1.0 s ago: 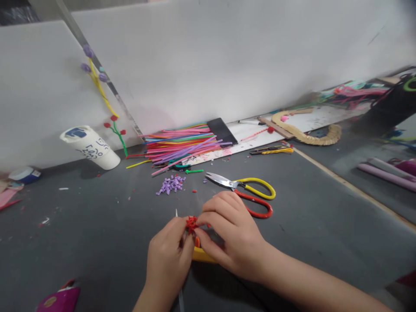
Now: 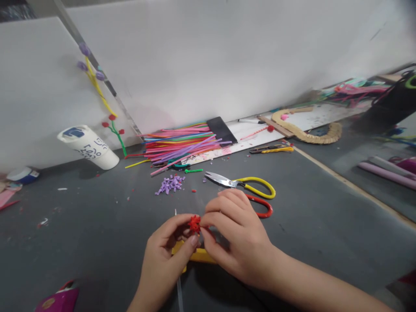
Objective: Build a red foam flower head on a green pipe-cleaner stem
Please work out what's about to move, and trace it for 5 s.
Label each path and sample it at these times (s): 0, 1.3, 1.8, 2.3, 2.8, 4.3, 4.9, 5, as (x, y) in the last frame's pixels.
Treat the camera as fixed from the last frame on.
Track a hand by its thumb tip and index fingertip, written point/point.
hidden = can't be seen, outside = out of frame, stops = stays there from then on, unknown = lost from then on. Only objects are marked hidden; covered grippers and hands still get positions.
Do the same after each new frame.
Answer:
red foam flower on green stem: (195, 224) (194, 223) (193, 223) (194, 225) (195, 226) (198, 238) (181, 217) (180, 212)
small red foam petal: hidden hidden hidden hidden hidden (201, 226) (201, 216) (200, 216)
left hand: (195, 235)/(197, 222) (190, 233)/(195, 222) (188, 233)/(193, 220) (189, 235)/(194, 223) (192, 235)/(196, 225) (195, 241)/(199, 236) (185, 224)/(191, 220) (185, 219)/(189, 214)
right hand: (206, 224)/(202, 232) (206, 223)/(201, 232) (204, 223)/(201, 230) (205, 224)/(202, 230) (206, 222)/(203, 229) (209, 219)/(208, 229) (209, 213)/(208, 222) (208, 213)/(206, 222)

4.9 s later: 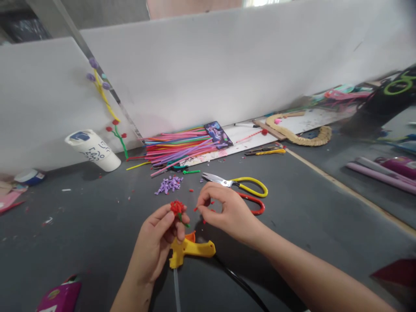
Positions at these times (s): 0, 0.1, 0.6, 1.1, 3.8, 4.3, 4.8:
red foam flower on green stem: (177, 209) (176, 205) (176, 216) (176, 214) hidden hidden (158, 209)
small red foam petal: (196, 209) (194, 209) hidden hidden hidden hidden (171, 206)
left hand: (181, 214)/(186, 212) (181, 210)/(185, 207) (191, 215)/(189, 220) (190, 214)/(188, 220) unknown
right hand: (203, 207)/(201, 214) (201, 206)/(199, 213) (191, 217)/(191, 224) (188, 214)/(186, 216) unknown

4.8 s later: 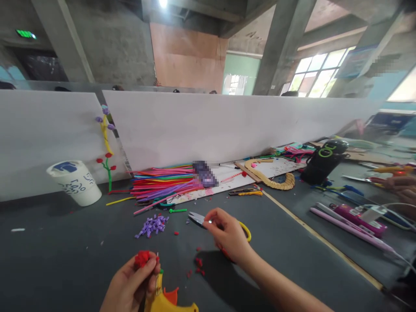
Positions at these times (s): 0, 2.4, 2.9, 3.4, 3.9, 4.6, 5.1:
red foam flower on green stem: (143, 259) hidden hidden (141, 264) (150, 272) (140, 264) (130, 267)
scissors with red and yellow handles: (213, 225) (182, 287) (182, 287) (218, 219) (212, 223) stops
yellow hot glue gun: (160, 302) (160, 302) (160, 302) (160, 302) (160, 302) (157, 305) (190, 265)
small red foam petal: (157, 255) hidden hidden (158, 264) (169, 273) (153, 259) (143, 255)
right hand: (203, 220)/(204, 220) (179, 304)/(187, 306) (178, 307)/(190, 309) (221, 223)/(225, 225) (180, 272)/(176, 273) outside/(170, 302) (184, 278)/(186, 282)

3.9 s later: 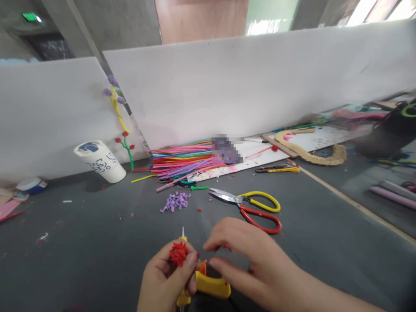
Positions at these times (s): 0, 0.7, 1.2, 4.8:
red foam flower on green stem: (178, 253) (167, 242) (156, 245) (174, 244)
yellow hot glue gun: (198, 283) (187, 277) (222, 250) (229, 277)
small red foam petal: (198, 256) (179, 237) (169, 234) hidden
left hand: (202, 249)/(195, 259) (174, 240)/(178, 245) (161, 239)/(167, 244) (165, 246)/(175, 241)
right hand: (211, 258)/(207, 258) (202, 294)/(200, 275) (215, 261)/(218, 265) (216, 290)/(234, 301)

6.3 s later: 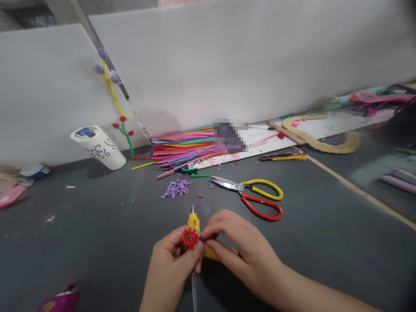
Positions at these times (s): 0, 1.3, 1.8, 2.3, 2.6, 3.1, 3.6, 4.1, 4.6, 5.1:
red foam flower on green stem: (190, 238) (204, 242) (203, 240) (203, 240) (204, 242) (206, 246) (206, 246) (205, 245) (206, 242) (205, 241)
small red foam petal: (200, 238) (208, 244) (208, 243) hidden hidden hidden hidden hidden hidden hidden
left hand: (207, 240)/(203, 248) (201, 245)/(213, 248) (198, 242)/(208, 249) (196, 243)/(208, 244) (200, 243)/(209, 248) (202, 246)/(213, 255) (202, 247)/(213, 252) (199, 245)/(212, 242) (199, 244)/(208, 242) (199, 243)/(207, 242)
right hand: (210, 239)/(203, 244) (218, 244)/(211, 252) (215, 243)/(209, 248) (213, 243)/(209, 248) (215, 243)/(217, 247) (205, 249)/(215, 244) (205, 247)/(216, 246) (218, 246)/(211, 250) stops

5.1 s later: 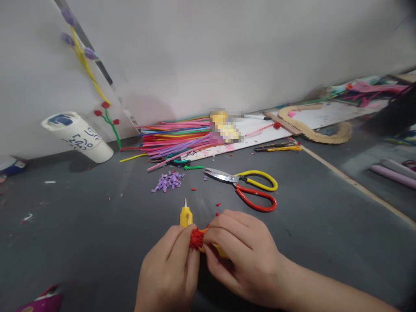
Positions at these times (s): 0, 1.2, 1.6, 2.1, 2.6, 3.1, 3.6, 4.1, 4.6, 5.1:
red foam flower on green stem: (196, 238) (194, 240) (193, 240) (194, 240) (193, 240) (191, 240) (191, 240) (190, 241) (166, 216) (166, 217)
left hand: (190, 240)/(199, 238) (188, 243)/(200, 242) (189, 242)/(199, 241) (188, 242)/(199, 241) (188, 243)/(198, 240) (188, 241)/(200, 244) (189, 243)/(202, 244) (190, 242)/(203, 246) (173, 217)/(175, 210) (174, 221)/(175, 219)
right hand: (210, 241)/(202, 248) (212, 251)/(199, 248) (212, 251)/(199, 248) (210, 254)/(198, 250) (211, 253)/(198, 250) (220, 245)/(204, 246) (214, 256)/(196, 250) (223, 241)/(205, 242) (221, 217)/(218, 223) (216, 216)/(211, 221)

